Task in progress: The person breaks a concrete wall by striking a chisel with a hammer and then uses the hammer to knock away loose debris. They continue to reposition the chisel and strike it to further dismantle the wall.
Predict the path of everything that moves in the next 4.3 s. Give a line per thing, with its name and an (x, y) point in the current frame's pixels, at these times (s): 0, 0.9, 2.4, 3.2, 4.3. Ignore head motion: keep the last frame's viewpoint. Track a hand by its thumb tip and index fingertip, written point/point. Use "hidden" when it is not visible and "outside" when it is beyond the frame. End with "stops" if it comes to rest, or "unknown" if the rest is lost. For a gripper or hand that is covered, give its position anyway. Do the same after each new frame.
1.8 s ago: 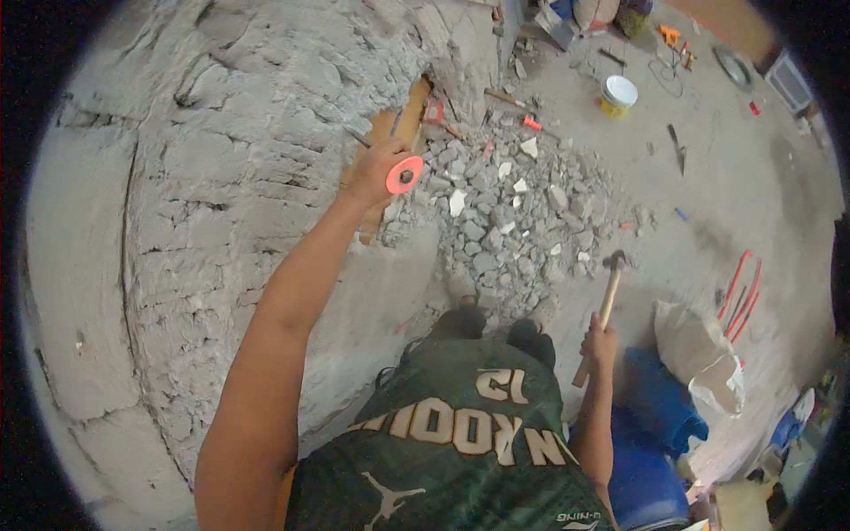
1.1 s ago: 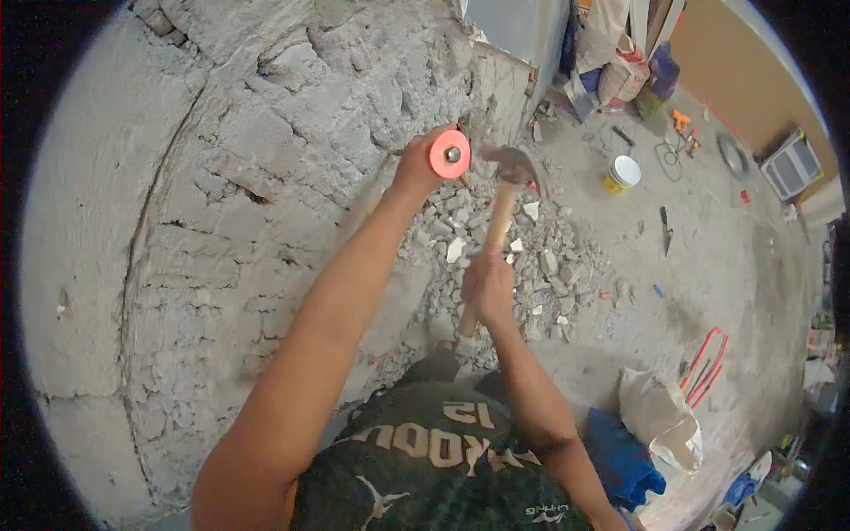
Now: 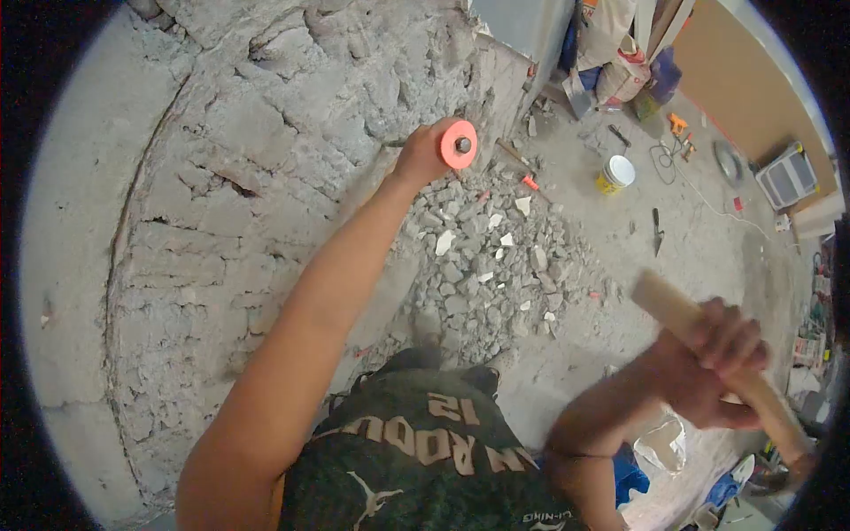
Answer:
claw hammer with wooden handle: (737, 372) (520, 253) (716, 328) (772, 371) (668, 274)
right hand: (727, 392)/(712, 323) (495, 272)/(490, 283) (701, 349)/(675, 305) (772, 414)/(764, 347) (656, 302)/(621, 285)

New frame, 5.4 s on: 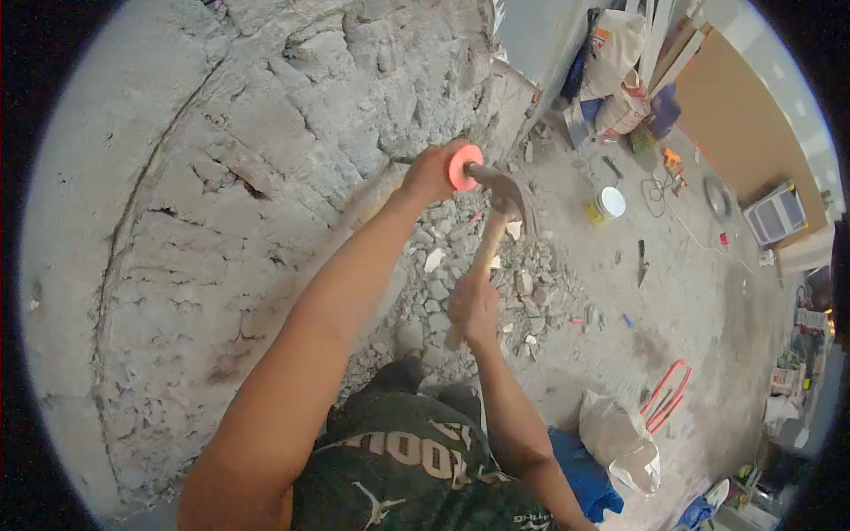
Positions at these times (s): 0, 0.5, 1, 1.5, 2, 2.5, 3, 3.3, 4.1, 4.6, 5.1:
steel chisel with orange hand guard: (456, 167) (457, 166) (456, 168) (456, 169) (457, 169) (457, 172) (422, 193) (483, 296) (451, 349) (454, 367) (413, 365)
claw hammer with wooden handle: (490, 243) (747, 410) (696, 328) (510, 266) (661, 376) (724, 423) (499, 283) (597, 344) (532, 443) (545, 379) (494, 381)
left hand: (468, 169)/(468, 145) (473, 167)/(470, 146) (469, 172)/(470, 147) (468, 176)/(474, 148) (467, 175)/(471, 147) (466, 183)/(472, 155) (442, 211)/(440, 198) (490, 305)/(493, 296) (461, 356)/(463, 340) (456, 375)/(456, 369) (417, 361)/(415, 356)
right hand: (517, 285)/(493, 292) (742, 444)/(736, 398) (674, 349)/(662, 326) (500, 279)/(489, 287) (638, 369)/(619, 349) (717, 441)/(715, 404) (474, 308)/(473, 312) (587, 353)/(566, 362) (527, 439)/(524, 442) (539, 387)/(537, 389) (490, 386)/(495, 381)

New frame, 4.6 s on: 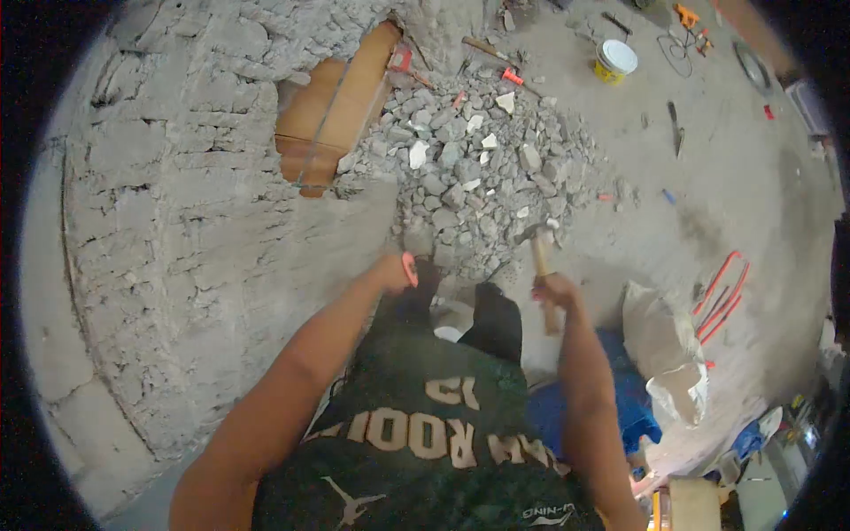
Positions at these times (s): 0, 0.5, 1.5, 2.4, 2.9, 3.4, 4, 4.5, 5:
steel chisel with orange hand guard: (406, 269) (390, 272) (384, 268) (376, 273) (368, 267) (374, 258) (359, 214) (327, 169) (322, 162)
claw hammer with wooden handle: (543, 272) (492, 278) (480, 192) (483, 194) (486, 190) (491, 196) (456, 184) (468, 191) (375, 171)
left hand: (409, 279)/(410, 272) (394, 267)/(391, 262) (384, 248)/(382, 247) (377, 255)/(376, 252) (365, 261)/(365, 256) (373, 250)/(368, 248) (374, 215)/(380, 207) (333, 165)/(330, 155) (328, 160)/(323, 149)
right hand: (535, 284)/(534, 286) (485, 285)/(494, 278) (480, 197)/(488, 197) (487, 204)/(484, 198) (490, 197)/(494, 192) (490, 198)/(497, 198) (449, 199)/(449, 196) (446, 197)/(449, 197) (381, 197)/(386, 197)

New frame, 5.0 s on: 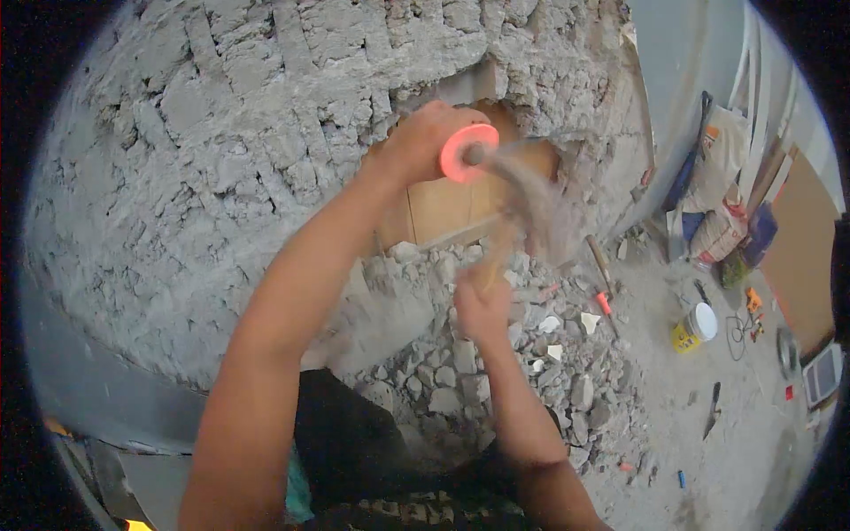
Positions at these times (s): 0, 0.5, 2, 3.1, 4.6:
claw hammer with wooden handle: (505, 239) (658, 392) (502, 272) (575, 334) (506, 253)
left hand: (470, 156)/(487, 131) (470, 154)/(484, 128) (470, 140)/(480, 105) stops
right hand: (477, 284)/(478, 294) (641, 367)/(626, 362) (468, 285)/(475, 291) (527, 306)/(526, 310) (461, 274)/(464, 281)

